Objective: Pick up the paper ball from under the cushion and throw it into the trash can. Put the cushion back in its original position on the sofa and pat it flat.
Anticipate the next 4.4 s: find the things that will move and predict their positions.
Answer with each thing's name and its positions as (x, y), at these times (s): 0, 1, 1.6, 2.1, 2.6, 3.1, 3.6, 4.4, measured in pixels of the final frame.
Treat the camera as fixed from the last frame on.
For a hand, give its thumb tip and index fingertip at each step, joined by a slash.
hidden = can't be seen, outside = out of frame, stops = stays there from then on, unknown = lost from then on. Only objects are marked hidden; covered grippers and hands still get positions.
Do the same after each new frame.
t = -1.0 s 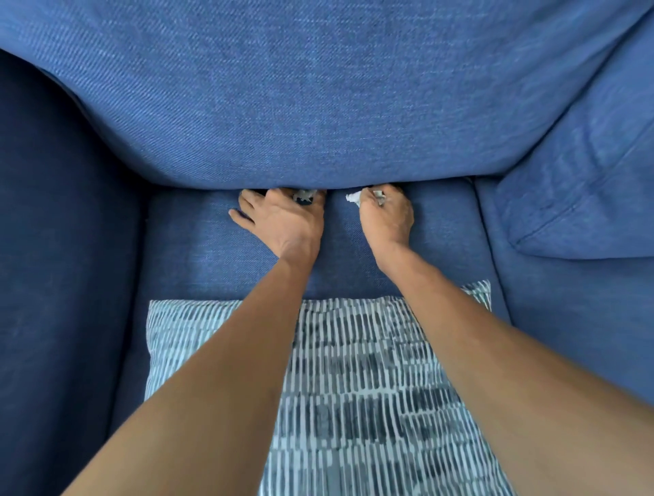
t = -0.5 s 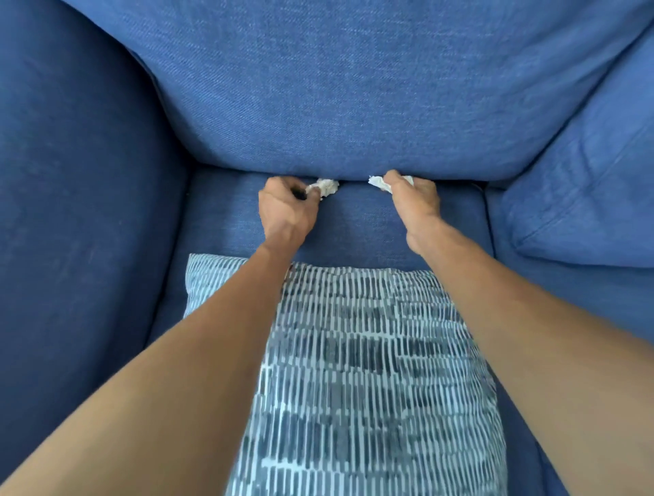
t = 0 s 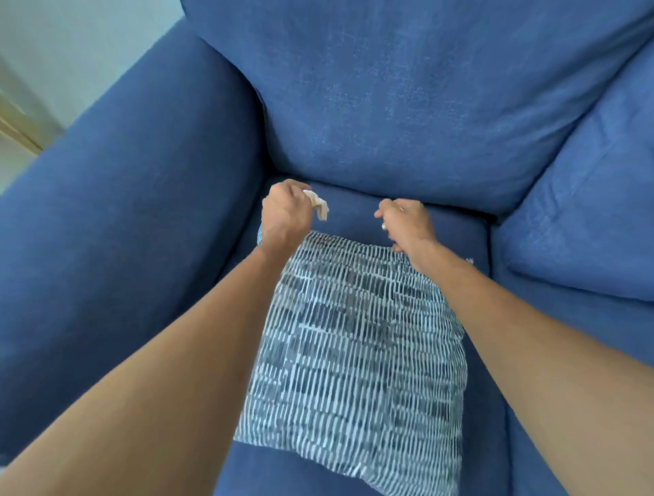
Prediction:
crumpled off-white paper ball: (317, 204) outside outside hidden hidden hidden hidden hidden
crumpled white paper ball: (385, 224) outside hidden hidden hidden hidden hidden hidden
blue and white striped cushion: (356, 348) (356, 348) (356, 348) (356, 348) (356, 348) (356, 348) (349, 344) (389, 119)
left hand: (292, 193)/(309, 195) outside outside outside outside (207, 446)/(197, 369) (300, 278)/(251, 273) (324, 114)/(299, 85)
right hand: (383, 205)/(375, 219) outside outside outside outside (338, 369)/(390, 313) (394, 289)/(455, 285) (450, 125)/(518, 97)

